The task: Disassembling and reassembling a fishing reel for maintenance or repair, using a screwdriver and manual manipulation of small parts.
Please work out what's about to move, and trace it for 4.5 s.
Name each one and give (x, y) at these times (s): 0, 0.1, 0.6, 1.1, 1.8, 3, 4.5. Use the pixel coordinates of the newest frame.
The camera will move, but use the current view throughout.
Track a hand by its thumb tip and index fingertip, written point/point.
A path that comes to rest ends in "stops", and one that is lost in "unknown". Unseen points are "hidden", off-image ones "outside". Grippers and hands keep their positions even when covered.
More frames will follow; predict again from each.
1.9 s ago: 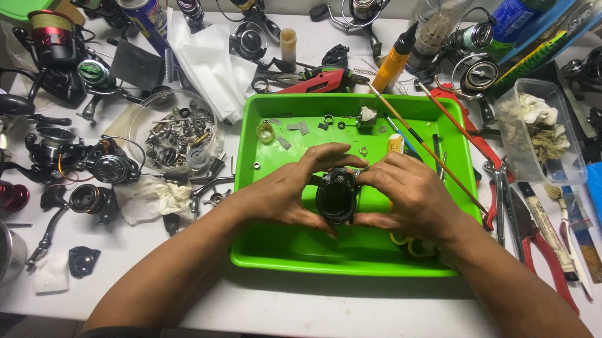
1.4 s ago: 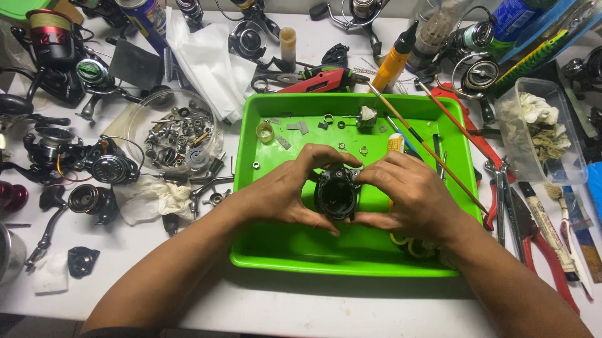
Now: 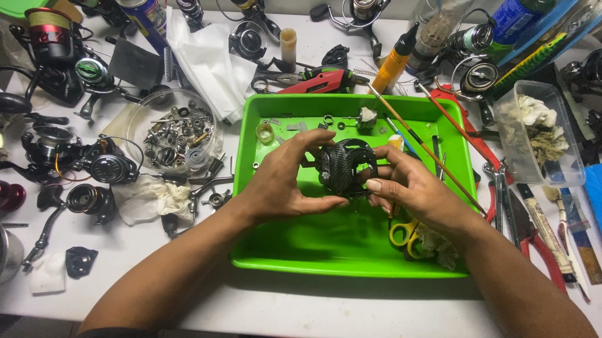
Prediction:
black baitcasting reel body: (345, 168) (345, 169) (349, 174) (347, 186) (347, 182) (349, 176) (345, 182)
left hand: (343, 203)/(333, 130) (342, 201)/(331, 132) (346, 195)/(342, 143) (344, 210)/(345, 154) (345, 207)/(344, 154) (330, 193)/(346, 145) (325, 190)/(349, 147)
right hand: (371, 183)/(359, 161) (370, 182)/(355, 161) (375, 175)/(350, 182) (373, 178)/(347, 190) (372, 181)/(350, 182) (368, 188)/(374, 135) (360, 206)/(361, 153)

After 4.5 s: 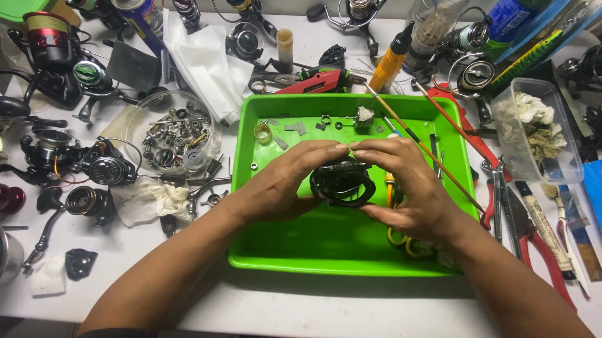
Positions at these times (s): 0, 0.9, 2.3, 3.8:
black baitcasting reel body: (341, 181) (337, 185) (344, 179) (346, 170)
left hand: (321, 189)/(344, 146) (333, 186)/(346, 165) (332, 182)/(336, 157) (332, 195)/(329, 140)
right hand: (356, 205)/(357, 152) (360, 195)/(357, 166) (357, 190)/(361, 152) (359, 190)/(363, 140)

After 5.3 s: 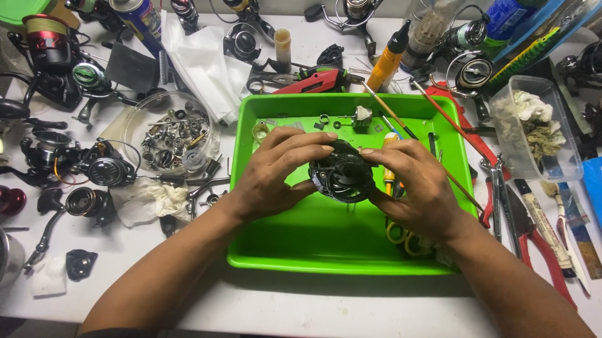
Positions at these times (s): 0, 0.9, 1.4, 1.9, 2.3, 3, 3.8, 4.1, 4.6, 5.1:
black baitcasting reel body: (342, 175) (347, 180) (343, 181) (337, 178) (337, 179) (321, 165) (322, 165) (310, 167) (315, 170) (328, 165)
left hand: (332, 178)/(334, 146) (334, 179)/(333, 155) (333, 185)/(330, 146) (333, 179)/(329, 142) (334, 182)/(334, 144) (313, 196)/(329, 163) (309, 189)/(335, 163) (293, 202)/(334, 177) (286, 189)/(328, 195) (316, 192)/(337, 165)
right hand: (361, 180)/(363, 147) (354, 183)/(361, 152) (354, 185)/(371, 154) (358, 190)/(373, 164) (358, 197)/(378, 164) (354, 198)/(363, 179) (353, 218)/(363, 184) (377, 235)/(374, 188) (364, 242)/(363, 201) (367, 204)/(360, 161)

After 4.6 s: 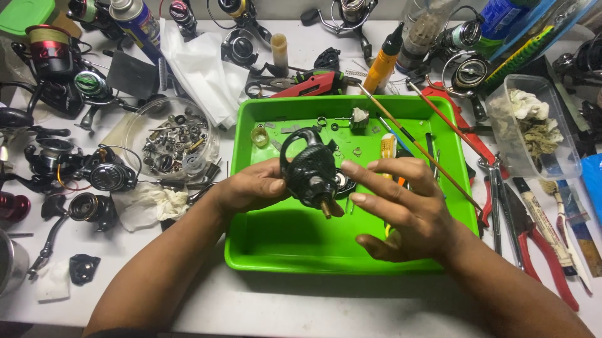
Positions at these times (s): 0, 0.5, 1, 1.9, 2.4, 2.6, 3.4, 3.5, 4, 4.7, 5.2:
black baitcasting reel body: (309, 170) (324, 166) (330, 175) (345, 175) (344, 178) (349, 178) (350, 178) (350, 174) (339, 184) (332, 172) (330, 180)
left hand: (281, 190)/(324, 195) (312, 192)/(334, 165) (325, 199)/(330, 160) (328, 195)/(324, 154) (325, 187)/(328, 153) (325, 183)/(330, 158) (316, 173)/(335, 184) (312, 176)/(327, 172) (332, 203)/(339, 156) (321, 189)/(328, 137) (322, 205)/(324, 152)
right hand: (360, 241)/(357, 200) (362, 203)/(355, 161) (349, 192)/(350, 156) (347, 197)/(353, 162) (348, 191)/(360, 148) (355, 202)/(352, 149) (367, 178)/(355, 152) (366, 178)/(361, 144) (343, 206)/(348, 158) (351, 196)/(370, 157) (360, 190)/(346, 151)

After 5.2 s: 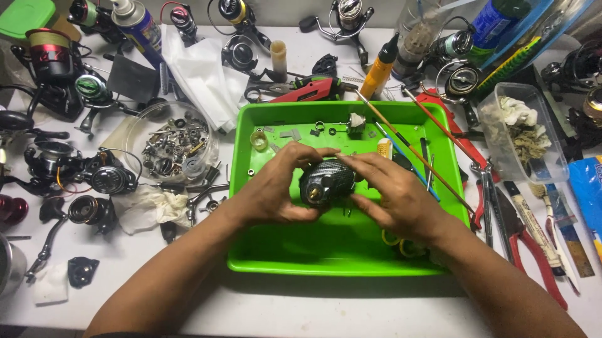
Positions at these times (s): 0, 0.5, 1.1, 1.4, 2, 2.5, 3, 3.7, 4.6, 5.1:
black baitcasting reel body: (327, 183) (313, 185) (312, 184) (311, 181) (293, 153) (305, 148) (304, 153) (311, 149) (300, 152) (302, 155)
yellow and white screwdriver: (385, 150) (385, 150) (370, 173) (391, 156) (424, 176) (399, 192) (351, 206) (358, 192) (382, 200) (372, 202)
left hand: (320, 208)/(322, 156) (333, 211)/(336, 150) (328, 210)/(334, 150) (326, 209)/(328, 159) (271, 132)/(307, 140) (283, 140)/(300, 116) (286, 134)/(314, 121) (291, 147)/(307, 118) (278, 128)/(307, 132) (281, 133)/(293, 133)
right hand: (356, 193)/(343, 156) (372, 176)/(392, 166) (368, 172)/(394, 181) (402, 171)/(398, 154) (425, 175)/(413, 154) (417, 194)/(425, 166) (381, 211)/(390, 182) (377, 204)/(400, 179) (382, 216)/(410, 192) (346, 221)/(359, 201)

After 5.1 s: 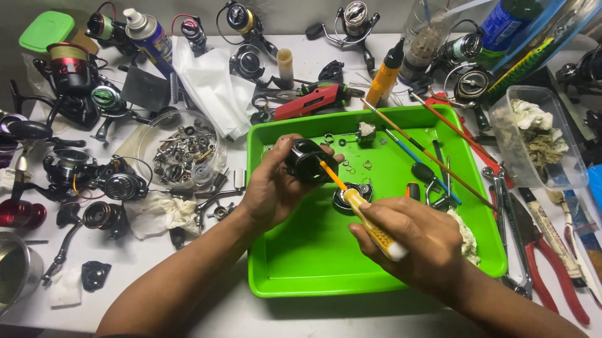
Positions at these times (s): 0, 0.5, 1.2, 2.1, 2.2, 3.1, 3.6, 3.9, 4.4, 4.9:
yellow and white screwdriver: (365, 215) (364, 213) (359, 207) (362, 194) (362, 194) (347, 186) (345, 185) (344, 185) (367, 189) (368, 184)
left hand: (288, 140)/(300, 140) (291, 142)/(303, 143) (292, 142)/(313, 138) (299, 153)/(311, 141) (299, 155)/(309, 142) (291, 160)/(303, 145) (291, 163)/(303, 146) (293, 162)/(303, 147) (298, 151)/(312, 146) (301, 149)/(312, 153)
right hand: (353, 229)/(366, 209) (352, 225)/(364, 204) (353, 222)/(357, 206) (359, 212)/(355, 177) (357, 209)/(352, 176) (356, 206)/(350, 178) (356, 203)/(349, 179) (359, 202)/(347, 179) (382, 209)/(373, 181) (374, 197)/(383, 181)

